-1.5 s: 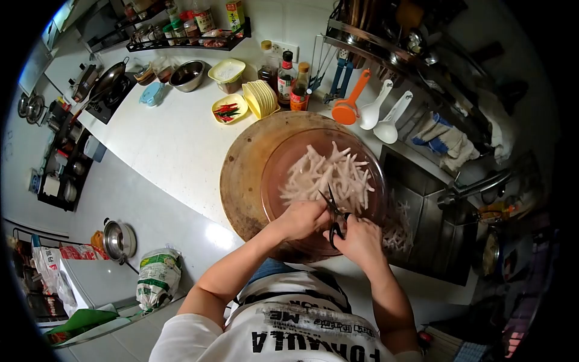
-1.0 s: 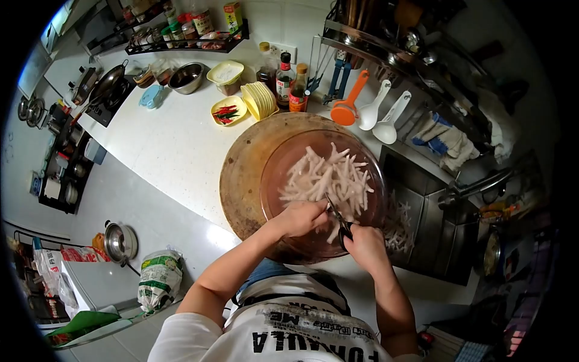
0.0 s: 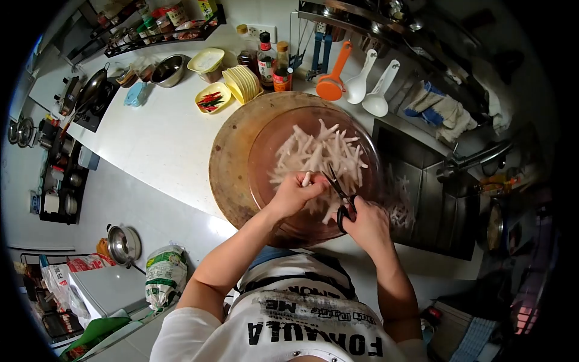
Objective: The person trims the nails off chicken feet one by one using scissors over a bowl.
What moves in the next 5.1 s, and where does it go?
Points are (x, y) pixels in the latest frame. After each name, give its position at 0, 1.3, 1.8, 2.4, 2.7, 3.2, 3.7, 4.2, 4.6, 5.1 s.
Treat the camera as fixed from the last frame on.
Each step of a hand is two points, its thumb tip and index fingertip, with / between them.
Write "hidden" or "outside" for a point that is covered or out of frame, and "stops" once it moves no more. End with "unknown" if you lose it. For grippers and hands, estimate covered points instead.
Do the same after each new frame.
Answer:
black-handled scissors: (342, 195) (336, 208) (337, 215) (345, 196) (361, 185) (334, 208) (343, 219) (428, 232) (405, 233) (350, 194)
raw chicken foot: (309, 181) (303, 180) (304, 185) (309, 193) (321, 199) (314, 193) (317, 194) hidden hidden hidden
raw chicken foot: hidden hidden hidden hidden hidden hidden hidden hidden (345, 144) (325, 184)
left hand: (323, 184)/(324, 184) (315, 188)/(311, 184) (314, 191)/(311, 189) (311, 174)/(317, 179) (323, 179)/(325, 193) (314, 176)/(317, 194) (317, 177)/(321, 198) (366, 177)/(358, 157) (348, 169)/(345, 156) (336, 183)/(334, 181)
right hand: (337, 215)/(355, 211) (336, 223)/(349, 222) (340, 232)/(351, 234) (331, 208)/(331, 212) (335, 199)/(339, 199) (329, 227)/(349, 221) (340, 227)/(353, 229) (425, 233)/(413, 240) (398, 236)/(393, 245) (344, 213)/(363, 213)

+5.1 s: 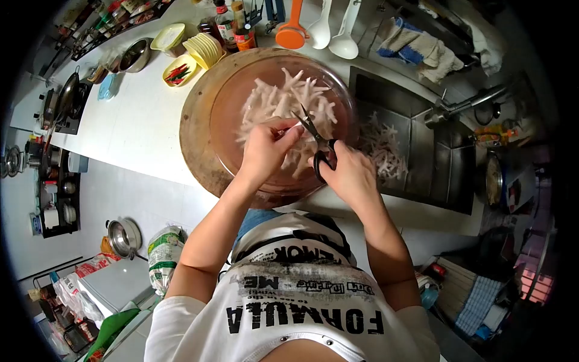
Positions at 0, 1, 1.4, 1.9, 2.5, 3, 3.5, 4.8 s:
black-handled scissors: (318, 139) (320, 150) (320, 160) (322, 150) (317, 152) (327, 148) (315, 151) (335, 146)
raw chicken foot: (288, 131) (291, 143) (290, 144) (285, 135) (284, 141) (282, 137) (278, 144) (283, 141)
left hand: (299, 128)/(298, 127) (294, 147)/(293, 141) (293, 149)/(296, 145) (300, 135)/(301, 135) (298, 145)/(297, 147) (297, 139)/(296, 137) (284, 136)/(286, 130) (290, 129)/(292, 131)
right hand: (315, 161)/(338, 159) (317, 171)/(340, 163) (323, 175)/(334, 172) (316, 171)/(338, 170) (318, 175)/(336, 165) (319, 167)/(339, 171) (310, 172)/(331, 171) (334, 168)/(346, 176)

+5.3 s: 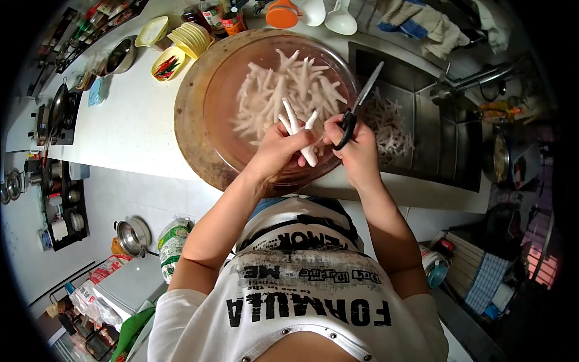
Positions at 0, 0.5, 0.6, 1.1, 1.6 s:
black-handled scissors: (354, 109) (322, 139) (322, 141) (322, 147) (393, 138)
raw chicken foot: (300, 136) (291, 135) (290, 136) (290, 138) (354, 125)
left hand: (313, 133)/(312, 136) (290, 116)/(298, 128) (291, 117)/(296, 128) (293, 122)/(298, 129) (355, 113)/(359, 122)
right hand: (327, 125)/(327, 126) (320, 168)/(345, 158) (320, 172)/(346, 160) (333, 173)/(347, 162) (383, 145)/(377, 153)

